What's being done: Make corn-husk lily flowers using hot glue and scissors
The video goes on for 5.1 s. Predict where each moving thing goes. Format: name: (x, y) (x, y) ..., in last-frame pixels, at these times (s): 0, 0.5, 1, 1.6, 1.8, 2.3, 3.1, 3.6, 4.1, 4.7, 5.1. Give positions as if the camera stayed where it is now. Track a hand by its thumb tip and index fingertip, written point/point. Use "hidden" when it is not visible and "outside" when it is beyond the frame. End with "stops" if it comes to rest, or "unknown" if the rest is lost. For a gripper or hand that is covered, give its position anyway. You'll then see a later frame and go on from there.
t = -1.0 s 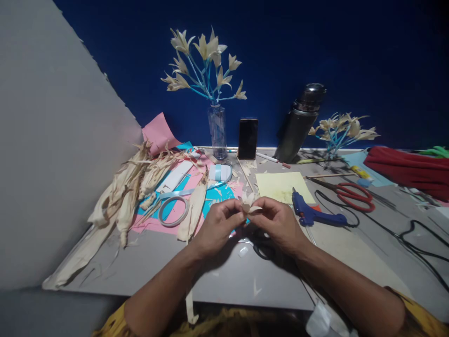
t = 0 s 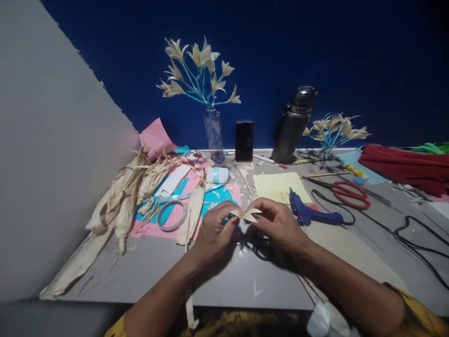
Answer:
corn-husk lily flower: (246, 215) (245, 221) (250, 220) (246, 217) (248, 220) (250, 219) (244, 218) (244, 219) (223, 199) (209, 188) (191, 170)
left hand: (238, 216)/(244, 223) (238, 218)/(245, 223) (242, 221)/(242, 226) (241, 218)/(245, 224) (242, 219)/(246, 226) (242, 222)/(241, 226) (241, 221)/(241, 227) (239, 216)/(243, 223) (231, 204)/(232, 212) (223, 195)/(220, 200) (206, 179)/(200, 183)
right hand: (247, 219)/(249, 217) (250, 222)/(248, 215) (251, 226)/(249, 221) (250, 224)/(250, 218) (251, 225)/(249, 218) (252, 228)/(250, 221) (249, 229)/(248, 222) (249, 225)/(247, 217) (256, 212)/(254, 209) (299, 170)/(298, 171) (385, 167)/(383, 169)

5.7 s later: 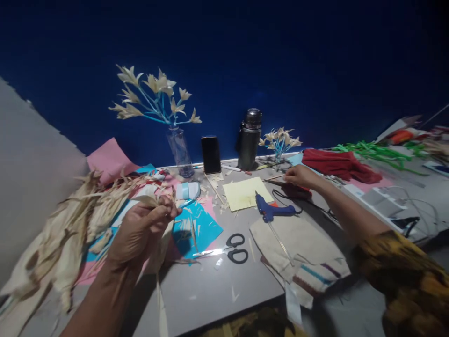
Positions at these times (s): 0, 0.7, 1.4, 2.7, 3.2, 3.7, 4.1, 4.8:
corn-husk lily flower: (156, 201) (159, 195) (173, 197) (174, 197) (175, 197) (176, 199) (186, 205) (192, 208)
left hand: (168, 207)/(161, 211) (173, 197)/(166, 202) (182, 203)/(182, 206) (185, 203)/(184, 206) (187, 202)/(186, 207) (190, 206)/(187, 211) (198, 210)/(193, 217) (204, 210)/(201, 216)

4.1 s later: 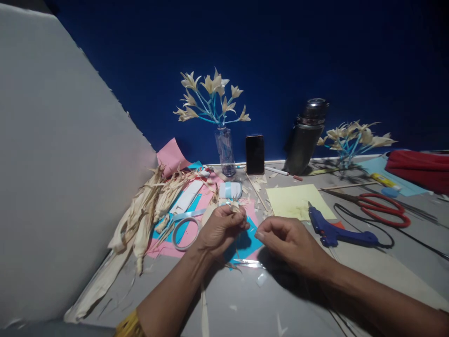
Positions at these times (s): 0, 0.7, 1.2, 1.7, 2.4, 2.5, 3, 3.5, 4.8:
corn-husk lily flower: (233, 207) (238, 211) (241, 211) (246, 220) (244, 219) (243, 218) (240, 214) (223, 198) (193, 172)
left hand: (246, 216)/(239, 220) (252, 217)/(247, 221) (254, 222)/(248, 225) (260, 230)/(253, 236) (255, 226)/(251, 225) (256, 228)/(253, 226) (252, 231)/(250, 216) (244, 221)/(243, 224) (188, 223)/(199, 216)
right hand: (258, 235)/(263, 245) (261, 233)/(265, 245) (259, 232)/(261, 242) (261, 237)/(259, 240) (252, 231)/(253, 233) (252, 230)/(255, 233) (250, 222)/(254, 228) (228, 214)/(231, 218) (201, 261)/(225, 252)

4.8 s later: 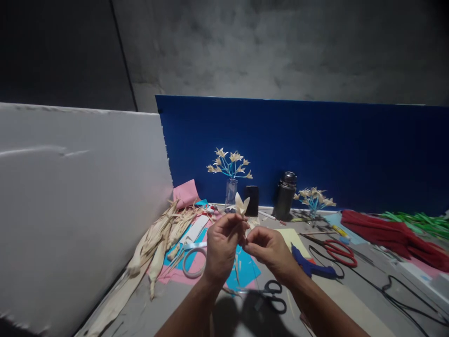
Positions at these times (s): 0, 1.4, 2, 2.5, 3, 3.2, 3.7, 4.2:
corn-husk lily flower: (241, 205) (213, 201) (221, 194) (228, 196) (234, 194) (241, 194) (247, 196) (246, 197)
red-handled scissors: (333, 248) (333, 248) (333, 248) (327, 256) (318, 268) (313, 275) (288, 265) (286, 266)
left hand: (247, 222)/(243, 224) (228, 206)/(224, 208) (236, 203)/(227, 204) (243, 202)/(234, 204) (243, 204)/(239, 205) (249, 205)/(245, 206) (254, 207)/(250, 208) (253, 207)/(249, 208)
right hand: (242, 246)/(250, 248) (283, 288)/(280, 287) (365, 269)/(367, 277) unknown

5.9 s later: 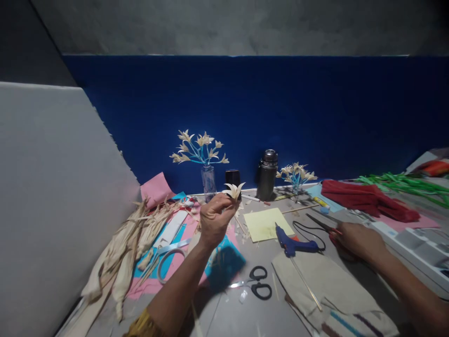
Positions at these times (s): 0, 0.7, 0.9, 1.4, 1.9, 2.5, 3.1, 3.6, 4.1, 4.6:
corn-husk lily flower: (234, 191) (261, 222) (261, 220) (260, 225) (257, 219) (258, 221) (254, 219) (248, 213) (244, 203) (252, 208)
red-handled scissors: (331, 231) (339, 236) stops
left hand: (240, 204)/(239, 209) (262, 224)/(269, 225) (260, 222)/(268, 225) (261, 225)/(265, 233) (255, 221)/(262, 225) (256, 223)/(263, 222) (254, 225)/(256, 229) (256, 223)/(254, 223) (253, 212)/(248, 215) (257, 225)/(253, 218)
right hand: (330, 229)/(338, 237) (263, 223)/(261, 229) (265, 224)/(260, 228) (264, 227)/(259, 231) (259, 227)/(259, 235) (255, 228)/(255, 232) (252, 230)/(250, 234) (254, 232)/(249, 235) (248, 239)/(250, 246) (250, 237)/(250, 246)

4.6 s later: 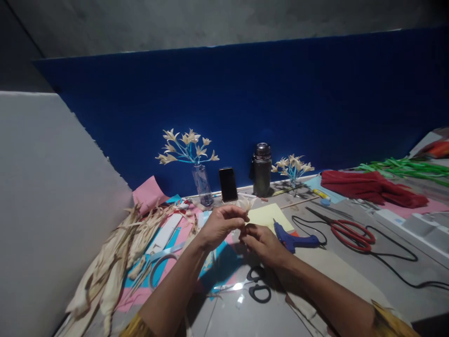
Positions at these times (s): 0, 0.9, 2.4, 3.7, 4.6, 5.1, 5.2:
corn-husk lily flower: (243, 206) (253, 224) (243, 214) (240, 203) (245, 218) (243, 206) (241, 205)
left hand: (247, 224)/(244, 217) (250, 227)/(252, 234) (249, 219)/(250, 227) (248, 221)/(251, 228) (252, 226)/(256, 228) (251, 224)/(255, 225) (250, 222)/(253, 224)
right hand: (243, 238)/(244, 247) (253, 230)/(249, 232) (253, 232)/(249, 234) (254, 231)/(250, 235) (256, 230)/(249, 229) (255, 232)/(251, 236) (254, 232)/(249, 234)

